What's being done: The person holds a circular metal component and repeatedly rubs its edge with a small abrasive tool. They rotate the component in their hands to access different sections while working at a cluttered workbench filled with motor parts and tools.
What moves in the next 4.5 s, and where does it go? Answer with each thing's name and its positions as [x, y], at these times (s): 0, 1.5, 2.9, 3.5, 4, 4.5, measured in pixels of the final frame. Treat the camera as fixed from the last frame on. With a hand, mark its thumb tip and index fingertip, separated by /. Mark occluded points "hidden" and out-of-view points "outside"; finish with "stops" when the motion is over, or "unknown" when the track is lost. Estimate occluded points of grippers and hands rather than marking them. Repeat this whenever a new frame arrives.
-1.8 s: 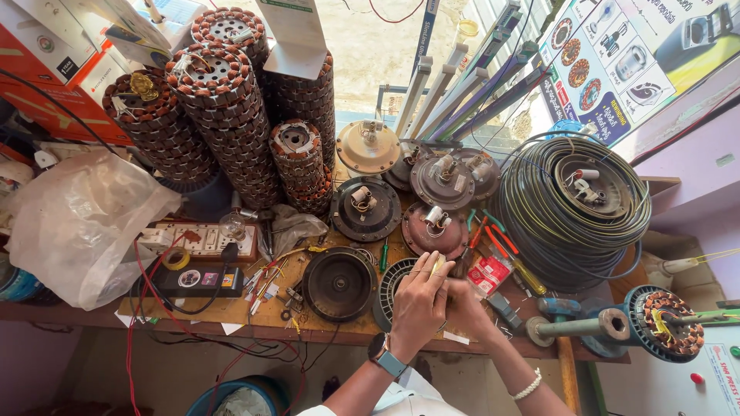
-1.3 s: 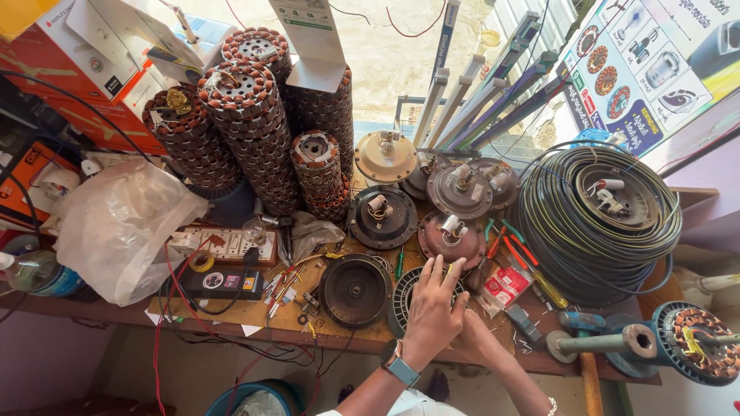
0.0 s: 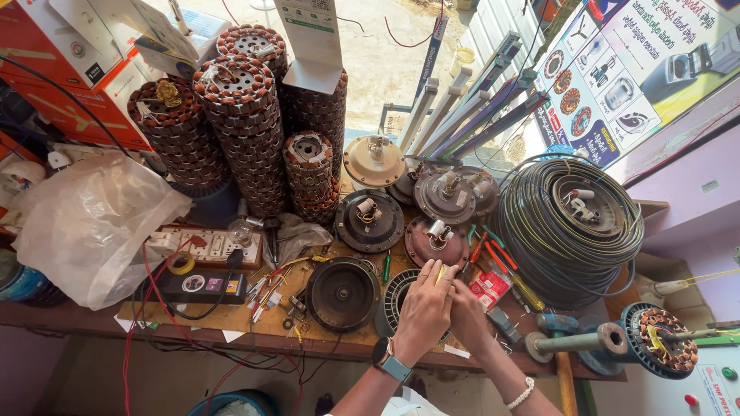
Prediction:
right hand: [435, 311]/[434, 294] [428, 324]/[432, 293] [430, 309]/[430, 290] [438, 285]/[441, 272] [434, 297]/[434, 287] [428, 314]/[425, 300]

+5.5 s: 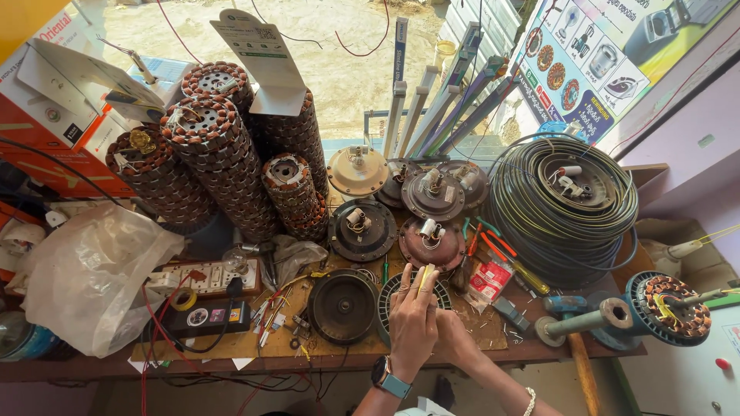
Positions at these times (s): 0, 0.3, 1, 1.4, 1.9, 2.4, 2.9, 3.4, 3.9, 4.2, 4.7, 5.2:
metal rotor ring: [425, 290] [431, 294] [430, 290] [429, 290] [439, 299] [429, 292] [432, 296] [428, 294] [431, 292] stops
small piece of sandpaper: hidden hidden hidden hidden hidden hidden hidden [430, 318] [434, 294] [436, 280] [436, 290] [436, 300]
left hand: [432, 297]/[434, 269] [445, 299]/[438, 273] [435, 290]/[430, 264] [433, 292]/[430, 266] [446, 306]/[435, 271] [435, 288]/[433, 263] [437, 292]/[437, 266] [429, 297]/[429, 271] [439, 285]/[435, 263] [438, 287]/[433, 264] [432, 288]/[428, 263] [445, 301]/[440, 274]
right hand: [418, 340]/[420, 325] [430, 322]/[428, 303] [422, 323]/[417, 305] [427, 327]/[422, 316] [436, 311]/[436, 302] [426, 315]/[425, 304] [418, 320]/[416, 294] [416, 328]/[416, 327] [429, 312]/[428, 304] [428, 314]/[427, 305] [418, 316]/[417, 308] [430, 318]/[431, 314]

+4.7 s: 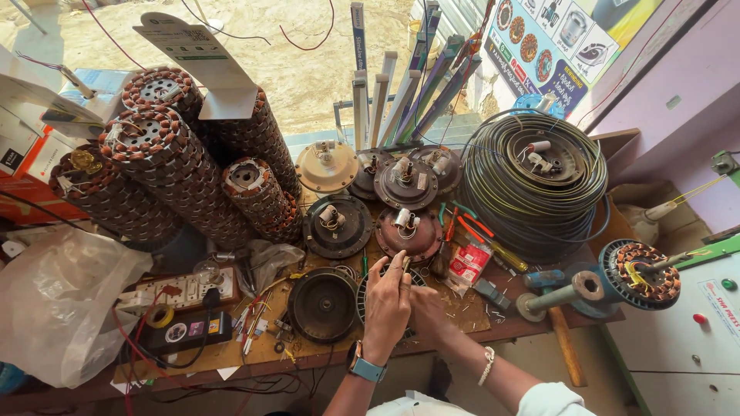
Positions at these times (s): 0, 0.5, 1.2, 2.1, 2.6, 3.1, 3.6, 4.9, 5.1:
small piece of sandpaper: [415, 276] [416, 286] [416, 271] [404, 306] [408, 293] [412, 279] [409, 270] hidden hidden
left hand: [405, 275]/[400, 250] [418, 288]/[411, 261] [415, 280]/[405, 250] [404, 284]/[402, 258] [413, 275]/[409, 252] [413, 282]/[408, 254] [404, 289]/[403, 264] [411, 269]/[408, 247] [410, 268]/[408, 248]
right hand: [399, 304]/[398, 296] [410, 304]/[411, 300] [414, 289]/[411, 280] [393, 315]/[398, 315] [397, 314]/[392, 303] [405, 302]/[403, 296] [410, 285]/[405, 274] [404, 303]/[396, 291] [408, 295]/[402, 284]

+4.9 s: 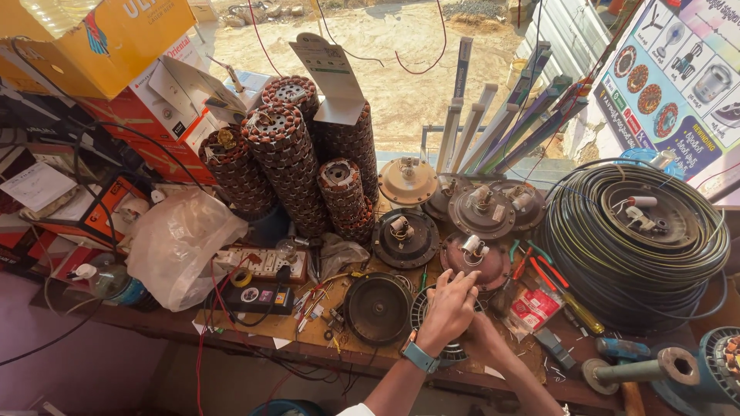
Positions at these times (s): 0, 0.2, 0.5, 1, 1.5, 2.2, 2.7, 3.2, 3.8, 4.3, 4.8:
small piece of sandpaper: hidden hidden hidden hidden hidden hidden hidden [480, 324] [493, 355] [495, 351] hidden
right hand: [460, 328]/[454, 313] [466, 321]/[462, 308] [463, 322]/[461, 307] [454, 323]/[453, 308] [456, 323]/[451, 307] [457, 337]/[454, 323] [461, 332]/[454, 321] [463, 327]/[460, 322] [503, 362]/[498, 334] [487, 353]/[491, 341] [466, 316]/[467, 306]

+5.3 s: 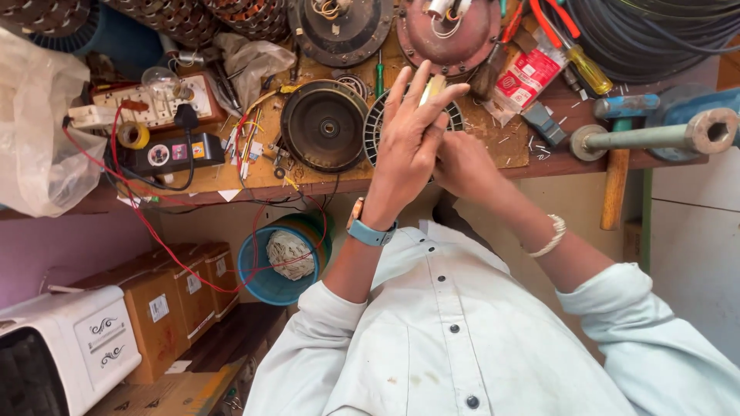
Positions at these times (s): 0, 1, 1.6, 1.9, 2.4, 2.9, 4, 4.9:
small piece of sandpaper: hidden hidden [440, 96] [439, 95] [526, 149] [486, 180] [466, 182] [485, 100]
left hand: [440, 116]/[461, 84] [439, 109]/[448, 69] [438, 110]/[444, 68] [425, 105]/[427, 64] [439, 109]/[442, 68] [422, 109]/[424, 75] [443, 117]/[447, 80] [448, 119]/[452, 83]
right hand: [433, 147]/[424, 131] [437, 141]/[435, 133] [442, 129]/[437, 120] [438, 130]/[432, 122] [539, 144]/[521, 140] [495, 170]/[488, 175] [468, 178]/[465, 166] [502, 87]/[485, 89]

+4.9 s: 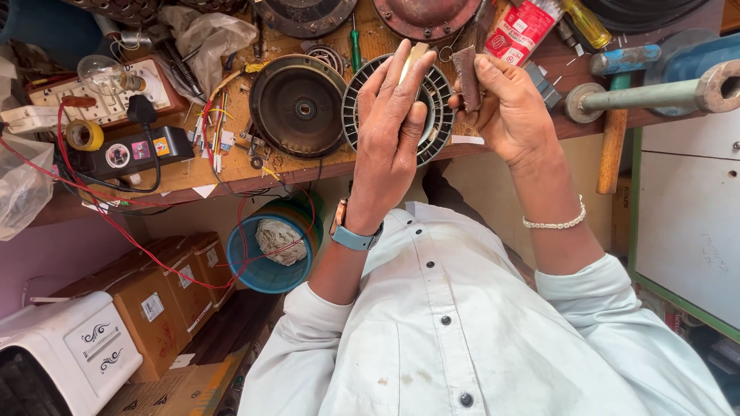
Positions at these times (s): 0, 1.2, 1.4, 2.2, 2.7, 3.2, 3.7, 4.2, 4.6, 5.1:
metal rotor ring: [409, 83] [415, 83] [413, 89] [414, 88] [417, 89] [420, 113] [419, 96] [414, 120] [421, 112] [424, 120]
small piece of sandpaper: [466, 77] [429, 69] [429, 68] [428, 62] [424, 80] [421, 97] [419, 125] [410, 164] hidden hidden
left hand: [423, 105]/[425, 63] [428, 105]/[422, 60] [424, 105]/[423, 60] [414, 100]/[414, 50] [410, 100]/[397, 51] [406, 109]/[400, 57] [408, 108]/[405, 56] [397, 111]/[404, 71] [408, 120]/[418, 71] [426, 134]/[435, 84]
right hand: [483, 61]/[465, 64] [426, 103]/[424, 89] [426, 124]/[425, 119] [422, 102]/[418, 91] [422, 135]/[412, 124] [427, 121]/[421, 105] [414, 136]/[411, 123] [401, 176]/[386, 164] [414, 155]/[410, 145] [415, 161]/[405, 152]

